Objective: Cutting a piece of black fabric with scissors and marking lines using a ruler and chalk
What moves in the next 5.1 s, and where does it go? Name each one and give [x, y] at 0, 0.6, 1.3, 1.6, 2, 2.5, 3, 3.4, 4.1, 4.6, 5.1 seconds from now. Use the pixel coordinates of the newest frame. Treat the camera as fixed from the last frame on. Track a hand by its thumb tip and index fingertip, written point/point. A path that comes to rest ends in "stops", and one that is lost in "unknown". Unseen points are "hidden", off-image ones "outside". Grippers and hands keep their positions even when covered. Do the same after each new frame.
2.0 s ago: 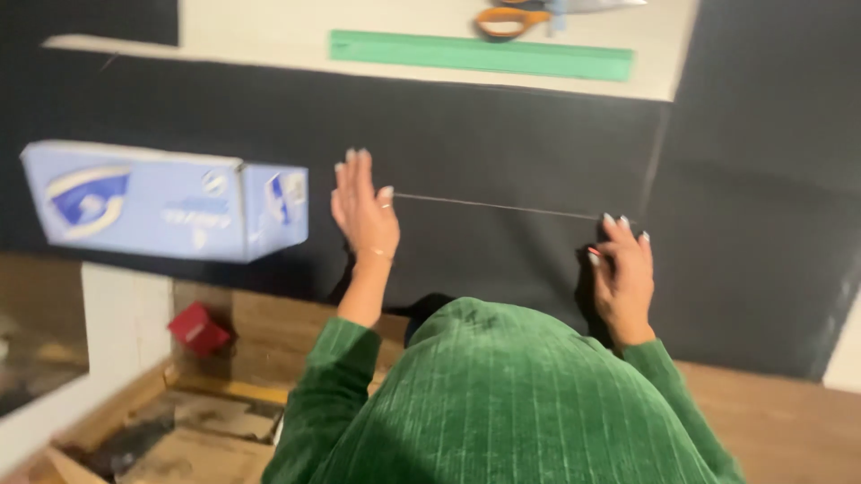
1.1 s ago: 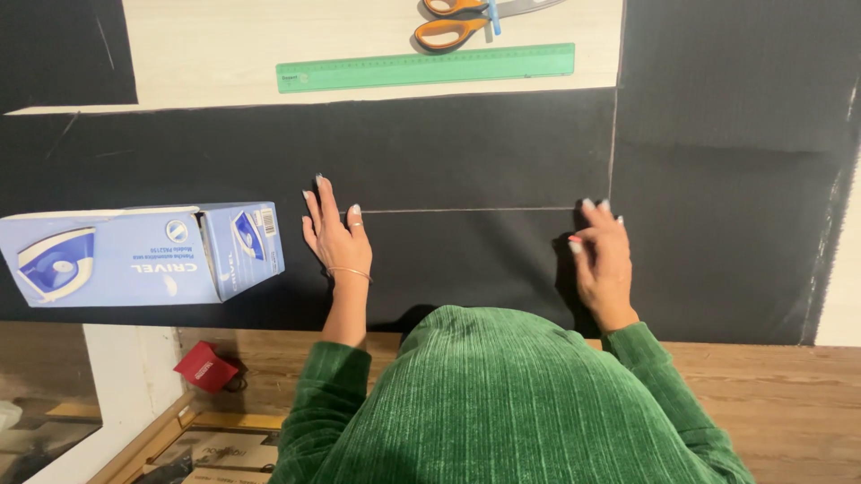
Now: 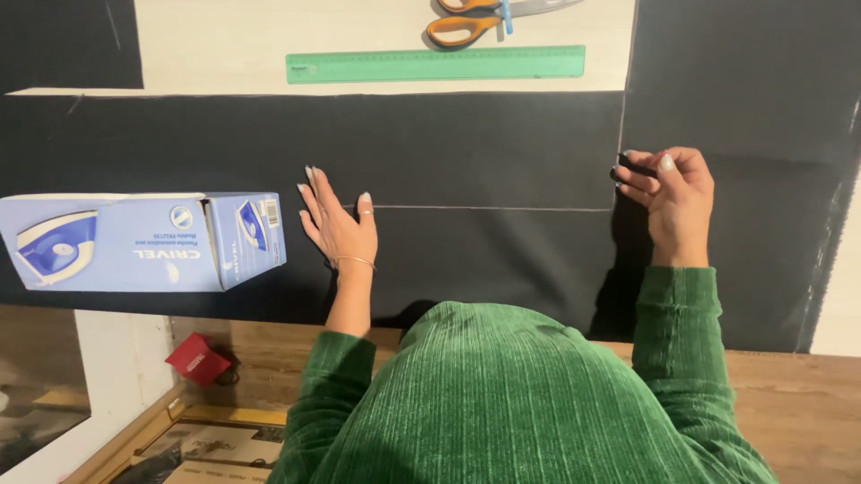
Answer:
left hand: [363, 198]/[316, 172] [362, 198]/[317, 173] [359, 197]/[315, 173] [376, 206]/[322, 172] [373, 206]/[320, 173] [373, 209]/[336, 176] [354, 196]/[317, 177] [359, 199]/[332, 188] [382, 215]/[375, 191] [379, 221]/[374, 195] [380, 212]/[375, 183]
right hand: [663, 153]/[661, 163] [669, 153]/[668, 162] [669, 153]/[671, 158] [666, 152]/[669, 159] [666, 151]/[668, 158] [652, 170]/[657, 171] [602, 207]/[606, 202] [591, 211]/[590, 206] stops

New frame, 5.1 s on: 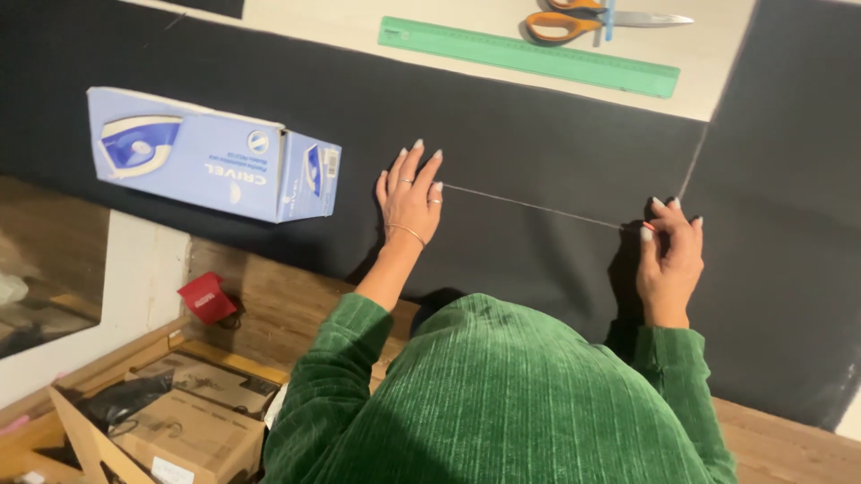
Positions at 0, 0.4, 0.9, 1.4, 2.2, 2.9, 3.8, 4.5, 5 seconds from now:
small red tailor's chalk: [648, 226] [650, 224] [655, 226] [659, 224] [649, 221] [644, 218] [647, 221] [654, 222] [725, 206]
left hand: [436, 186]/[440, 156] [459, 182]/[459, 150] [596, 204]/[621, 166] [603, 193]/[630, 160] [592, 187]/[608, 152] [507, 196]/[513, 167] [486, 219]/[488, 194] [660, 172]/[692, 144] [674, 202]/[702, 141]
right hand: [648, 230]/[651, 228] [646, 226]/[654, 226] [648, 226]/[657, 227] [653, 225]/[662, 225] [642, 222]/[652, 221] [639, 220]/[648, 220] [644, 222]/[653, 221] [654, 231]/[660, 230] [730, 207]/[729, 209]

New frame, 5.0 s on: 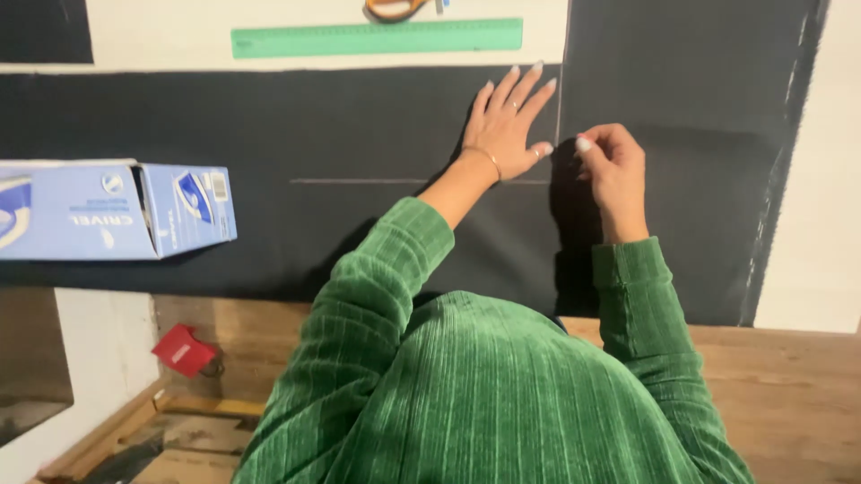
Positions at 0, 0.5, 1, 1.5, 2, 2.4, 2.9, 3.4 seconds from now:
small red tailor's chalk: [580, 137] [561, 111] [563, 57] [595, 77] [575, 84] [574, 81] [567, 102] [561, 168]
left hand: [548, 145]/[553, 81] [550, 157]/[553, 75] [553, 158]/[551, 78] [556, 168]/[556, 78] [557, 171]/[561, 80] [556, 170]/[559, 78] [554, 170]/[560, 80] [552, 177]/[561, 82]
right hand: [583, 137]/[584, 139] [570, 120]/[570, 112] [572, 61]/[573, 59] [595, 83]/[598, 76] [580, 90]/[578, 85] [576, 85]/[577, 80] [576, 99]/[573, 102] [572, 165]/[566, 167]

